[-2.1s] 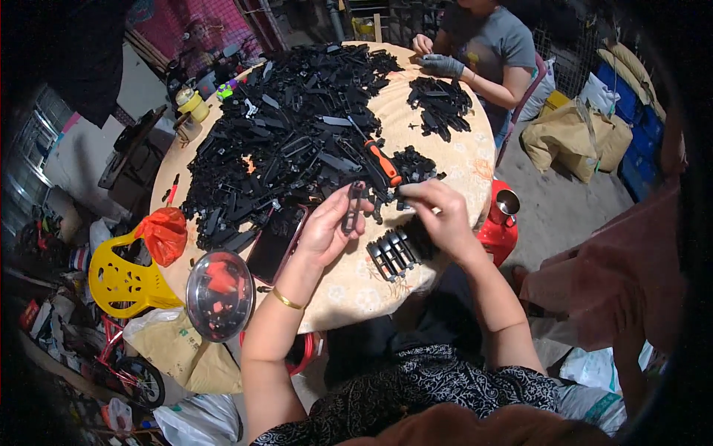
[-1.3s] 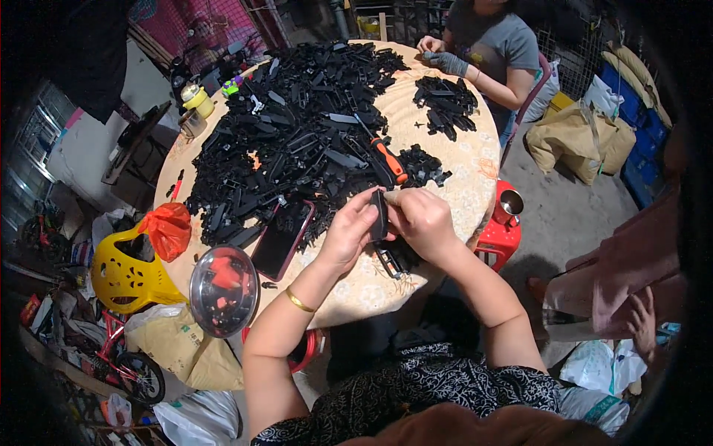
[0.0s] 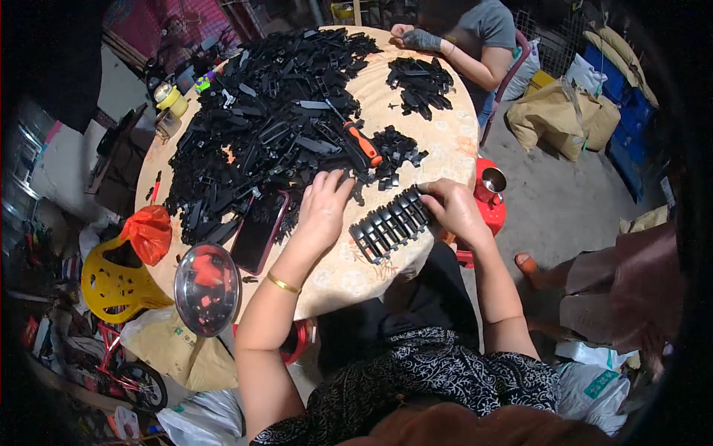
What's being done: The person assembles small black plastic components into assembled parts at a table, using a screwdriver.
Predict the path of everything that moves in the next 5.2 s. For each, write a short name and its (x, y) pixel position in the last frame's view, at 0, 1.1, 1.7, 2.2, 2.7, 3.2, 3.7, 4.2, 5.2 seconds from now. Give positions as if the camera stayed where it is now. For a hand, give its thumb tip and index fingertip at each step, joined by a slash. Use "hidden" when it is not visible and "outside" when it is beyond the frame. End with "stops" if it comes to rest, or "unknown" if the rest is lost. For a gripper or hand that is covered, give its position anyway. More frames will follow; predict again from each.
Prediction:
black plastic housing: hidden (326, 174) (339, 183) (358, 197) (360, 201) (363, 196) (437, 190) (433, 197) (433, 197)
black plastic housing: hidden hidden hidden hidden hidden hidden hidden (324, 146) (336, 195)
left hand: (340, 200)/(351, 179) (311, 183)/(307, 171) (346, 193)/(345, 173) (352, 195)/(361, 170) (358, 199)/(365, 178) (360, 198)/(363, 174) (350, 208)/(347, 198) (344, 173)/(345, 166) (332, 181)/(351, 174)
right hand: (426, 198)/(425, 191) (408, 187)/(407, 178) (367, 191)/(366, 185) (379, 179)/(378, 168) (375, 193)/(371, 180) (372, 212)/(370, 185) (441, 190)/(439, 175) (425, 152)/(422, 145) (376, 198)/(375, 189)

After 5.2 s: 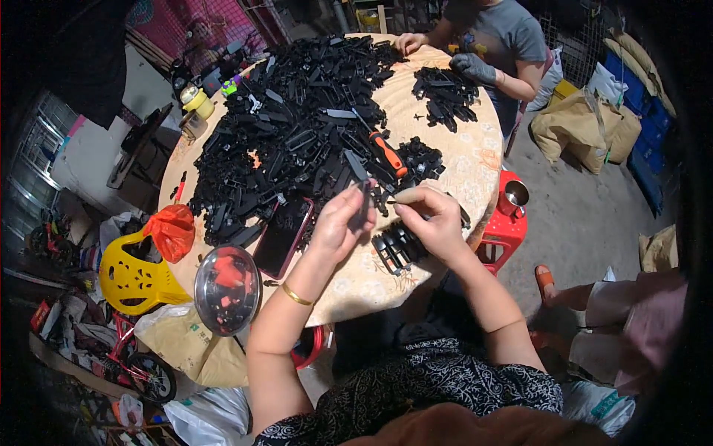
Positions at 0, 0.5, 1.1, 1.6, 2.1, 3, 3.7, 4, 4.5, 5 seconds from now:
black plastic housing: (360, 206) (383, 217) (384, 215) (463, 195) (461, 203) stops
black plastic housing: hidden hidden hidden hidden (340, 193) (371, 204) (369, 222) (378, 196) (382, 215) (373, 211)
left hand: (356, 191)/(375, 184) (379, 208)/(388, 198) (385, 214)/(393, 199) (343, 175)/(330, 155) (327, 181)/(322, 170) (359, 194)/(361, 180) (368, 197)/(376, 199) (369, 195)/(383, 189) (381, 211)/(384, 194) (388, 222)/(379, 190)
right hand: (399, 210)/(398, 201) (397, 210)/(396, 200) (394, 234)/(390, 208) (467, 196)/(465, 186) (441, 170)/(446, 163) (390, 200)/(388, 187) (389, 208)/(390, 199) (398, 207)/(400, 198) (398, 213)/(397, 202) (394, 211)/(395, 203)

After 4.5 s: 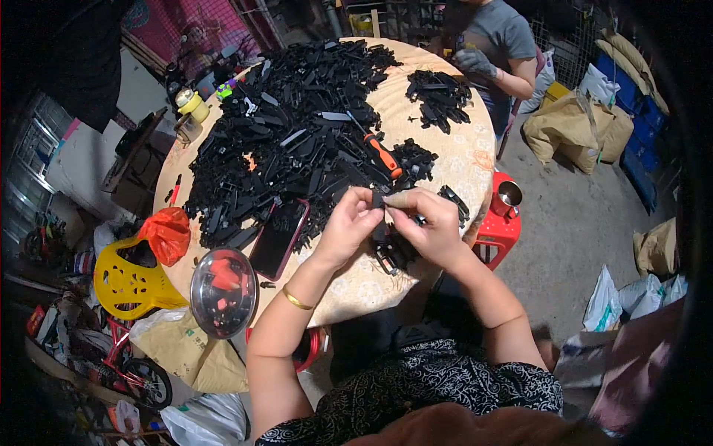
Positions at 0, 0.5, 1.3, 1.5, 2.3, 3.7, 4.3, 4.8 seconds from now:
black plastic housing: (379, 214) (369, 211) (383, 216) (382, 218) (467, 182) (463, 196) stops
left hand: (378, 211)/(380, 195) (385, 222)/(375, 191) (381, 208)/(388, 194) (382, 210)/(386, 192) (338, 185)/(329, 166) (373, 200)/(368, 182) (360, 195)/(371, 184) (354, 192)/(364, 180)
right hand: (394, 212)/(393, 201) (390, 211)/(391, 202) (399, 209)/(398, 198) (398, 209)/(395, 196) (471, 186)/(470, 175) (386, 200)/(377, 186) (379, 201)/(376, 190) (370, 214)/(365, 195)

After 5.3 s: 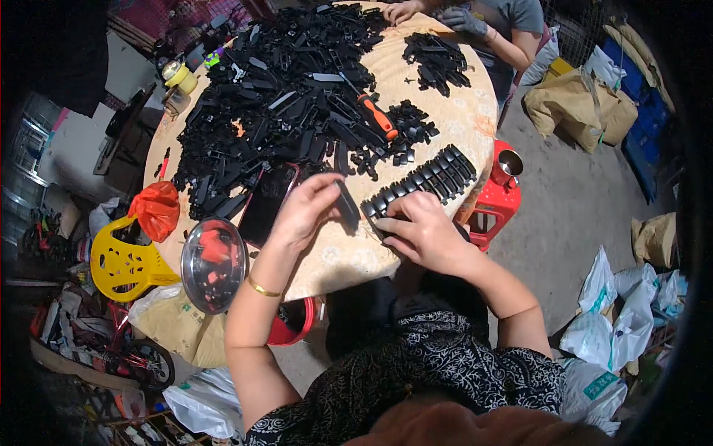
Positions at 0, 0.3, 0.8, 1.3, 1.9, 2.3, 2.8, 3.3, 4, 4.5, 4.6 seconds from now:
black plastic housing: (346, 206) (361, 228) (368, 232) (361, 234) stops
black plastic housing: hidden hidden hidden hidden hidden hidden hidden (324, 141) (362, 174) (359, 189) (357, 191)
left hand: (335, 185)/(341, 179) (350, 211)/(357, 205) (370, 219)/(359, 211) (358, 214)/(354, 206) (349, 213)/(347, 200) (306, 174)/(301, 170) (316, 151)/(313, 145) (316, 144)/(313, 148) (352, 178)/(359, 160) (360, 179)/(368, 165) (362, 183)/(373, 170)
right hand: (393, 241)/(388, 225) (390, 238)/(386, 228) (390, 241)/(390, 232) (393, 235)/(393, 225) (389, 259)/(385, 251) (380, 263)/(386, 252) (392, 263)/(387, 255) (406, 236)/(406, 227) (370, 191)/(369, 186) (381, 181)/(379, 174) (380, 184)/(377, 174)

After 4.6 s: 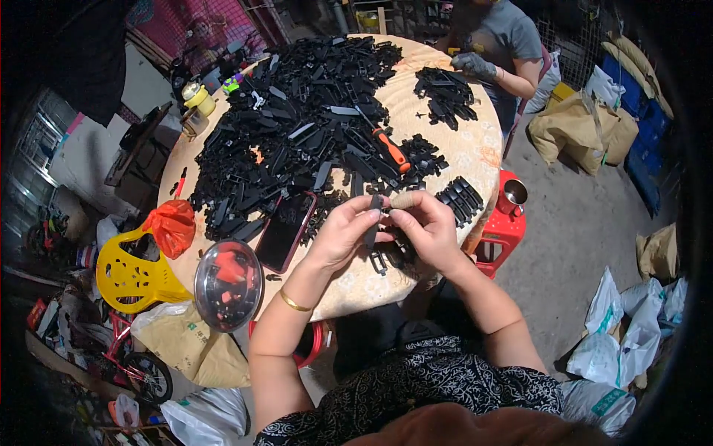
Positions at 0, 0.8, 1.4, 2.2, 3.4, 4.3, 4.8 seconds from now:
black plastic housing: (373, 220) (371, 214) (378, 217) (377, 216) (362, 256) stops
black plastic housing: hidden hidden hidden hidden hidden (364, 186) (374, 200)
left hand: (378, 213)/(388, 201) (369, 204)/(379, 185) (374, 208)/(382, 192) (377, 213)/(382, 195) (330, 175)/(318, 175) (364, 196)/(366, 184) (370, 205)/(368, 183)
right hand: (395, 213)/(392, 204) (389, 204)/(390, 196) (393, 206)/(393, 194) (391, 219)/(385, 199) (371, 234)/(378, 220) (389, 185)/(388, 180) (390, 192)/(387, 179)

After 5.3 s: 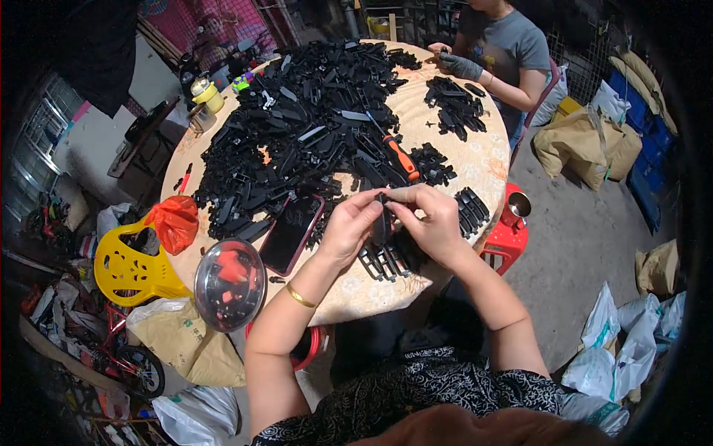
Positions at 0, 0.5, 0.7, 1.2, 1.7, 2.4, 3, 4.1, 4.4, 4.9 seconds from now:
black plastic housing: (381, 220) (385, 222) (382, 220) (378, 214) (349, 265) (356, 267) stops
black plastic housing: hidden hidden hidden hidden hidden (332, 184) (356, 198) (368, 206) (339, 256) (342, 275)
left hand: (377, 202)/(389, 192) (383, 206)/(391, 193) (381, 207)/(388, 194) (377, 201)/(383, 188) (323, 193)/(321, 178) (330, 177)/(338, 175) (347, 184)/(363, 178) (366, 197)/(375, 186) (333, 236)/(335, 225) (336, 261)/(337, 243)
right hand: (394, 204)/(394, 191) (399, 208)/(395, 197) (395, 212)/(393, 201) (382, 233)/(385, 199) (351, 270)/(350, 254) (407, 213)/(411, 208) (392, 190)/(392, 184) (377, 218)/(373, 192) (368, 244)/(363, 220) (368, 265)/(358, 245)

